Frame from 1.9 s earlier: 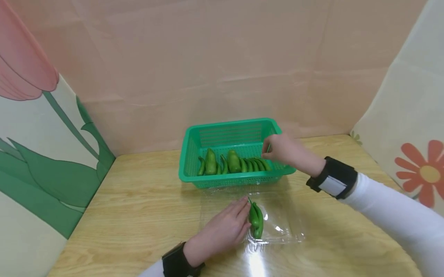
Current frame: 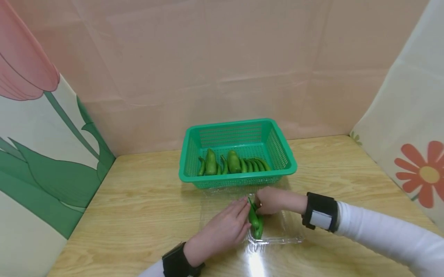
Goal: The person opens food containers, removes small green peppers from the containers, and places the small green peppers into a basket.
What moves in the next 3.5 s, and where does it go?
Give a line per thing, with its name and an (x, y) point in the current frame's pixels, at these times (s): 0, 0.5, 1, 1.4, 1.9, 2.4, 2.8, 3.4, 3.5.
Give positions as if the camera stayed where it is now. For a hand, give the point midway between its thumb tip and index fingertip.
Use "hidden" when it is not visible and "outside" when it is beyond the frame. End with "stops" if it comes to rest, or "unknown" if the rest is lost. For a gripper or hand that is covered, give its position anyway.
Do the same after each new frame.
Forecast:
small green pepper: (260, 222) (261, 222) (263, 222) (265, 219) (270, 210) (276, 204) (278, 185) (269, 164) (268, 161)
right hand: (273, 211) (273, 213) (273, 213) (273, 207) (277, 199) (280, 191) (281, 173) (274, 152) (273, 151)

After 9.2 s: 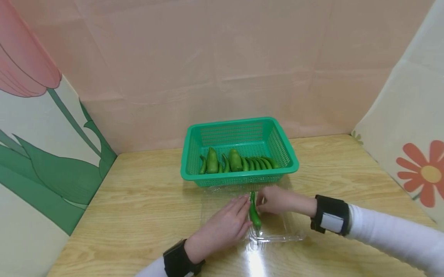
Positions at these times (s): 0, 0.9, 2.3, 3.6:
small green pepper: (254, 214) (253, 215) (259, 203) (262, 151)
right hand: (269, 209) (265, 212) (268, 197) (271, 145)

